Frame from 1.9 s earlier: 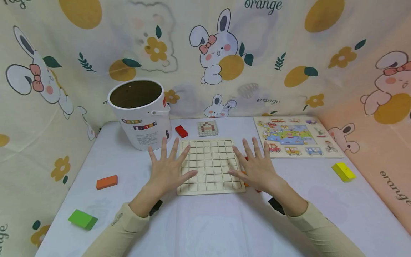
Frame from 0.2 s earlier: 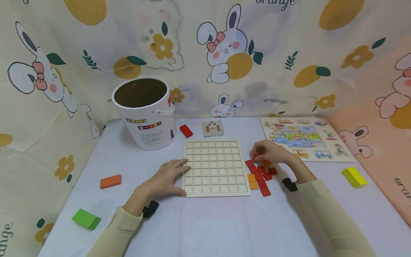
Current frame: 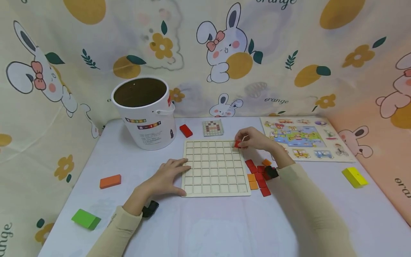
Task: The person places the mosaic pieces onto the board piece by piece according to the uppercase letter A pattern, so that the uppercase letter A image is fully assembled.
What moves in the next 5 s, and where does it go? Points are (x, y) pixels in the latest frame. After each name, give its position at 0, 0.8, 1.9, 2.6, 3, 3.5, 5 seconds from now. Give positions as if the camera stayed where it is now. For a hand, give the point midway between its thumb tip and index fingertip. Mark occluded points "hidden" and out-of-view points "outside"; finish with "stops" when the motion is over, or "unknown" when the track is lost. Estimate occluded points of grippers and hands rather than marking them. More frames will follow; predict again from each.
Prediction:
red square tile: (238, 144) (212, 143) stops
red square tile: (249, 163) hidden (249, 164) (216, 147) (205, 148) stops
right hand: (240, 144) (215, 142) (253, 164) (221, 145) (208, 147) (209, 147) (275, 172)

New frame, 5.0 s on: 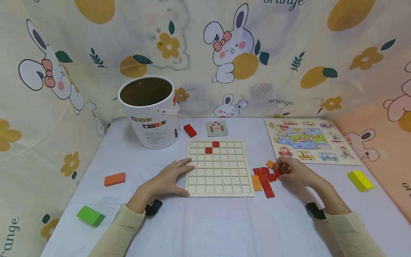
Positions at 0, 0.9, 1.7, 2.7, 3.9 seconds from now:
red square tile: (277, 173) (226, 148) stops
red square tile: (265, 171) hidden hidden hidden (249, 158)
right hand: (280, 173) (228, 148) (228, 148) (253, 159) (251, 157)

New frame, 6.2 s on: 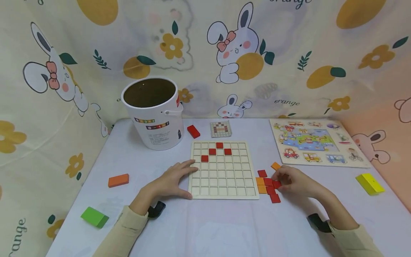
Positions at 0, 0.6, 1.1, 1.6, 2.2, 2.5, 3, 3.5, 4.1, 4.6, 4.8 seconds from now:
red square tile: (277, 184) (255, 169) (210, 164) (206, 166) stops
red square tile: (262, 173) (262, 173) (262, 173) (262, 173) (262, 173) (262, 173) (262, 174) (263, 174) (241, 167) (206, 171) (206, 173)
right hand: (278, 185) (257, 169) (215, 162) (211, 165) (211, 179) (220, 173) (266, 173) (265, 174) (244, 166) (210, 169) (209, 170)

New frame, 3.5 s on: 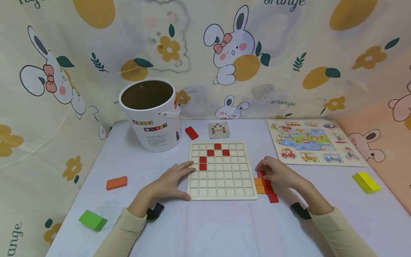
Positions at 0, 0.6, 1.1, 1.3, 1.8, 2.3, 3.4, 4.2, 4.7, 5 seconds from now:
red square tile: (261, 174) (239, 167) (205, 172) stops
red square tile: (266, 183) (266, 183) (266, 183) (266, 183) (266, 183) (266, 183) (267, 181) (236, 159) stops
right hand: (263, 174) (242, 166) (208, 170) (208, 170) (210, 187) (216, 183) (269, 179) (238, 157) (247, 159) (246, 167)

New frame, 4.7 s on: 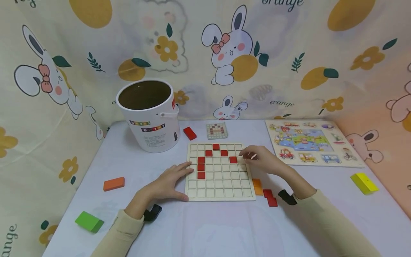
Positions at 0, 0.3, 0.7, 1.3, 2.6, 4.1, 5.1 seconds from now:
red square tile: (268, 193) (268, 193) (268, 193) (267, 193) (263, 185) (234, 168) (234, 168)
right hand: (245, 159) (244, 167) (238, 171) (267, 190) (265, 185) (246, 168) (272, 207)

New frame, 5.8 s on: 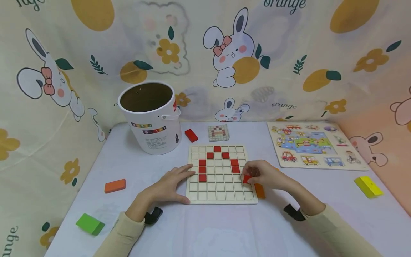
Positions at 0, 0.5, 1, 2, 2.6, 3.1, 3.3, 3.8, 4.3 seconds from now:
red square tile: (247, 179) (237, 177) stops
orange square tile: (275, 170) (275, 170) (275, 170) (274, 172) (266, 174) (217, 164) (212, 166) (210, 169) (211, 170)
right hand: (249, 180) (239, 177) (244, 173) (276, 172) (267, 175) (220, 165) (214, 165) (213, 168) (238, 169)

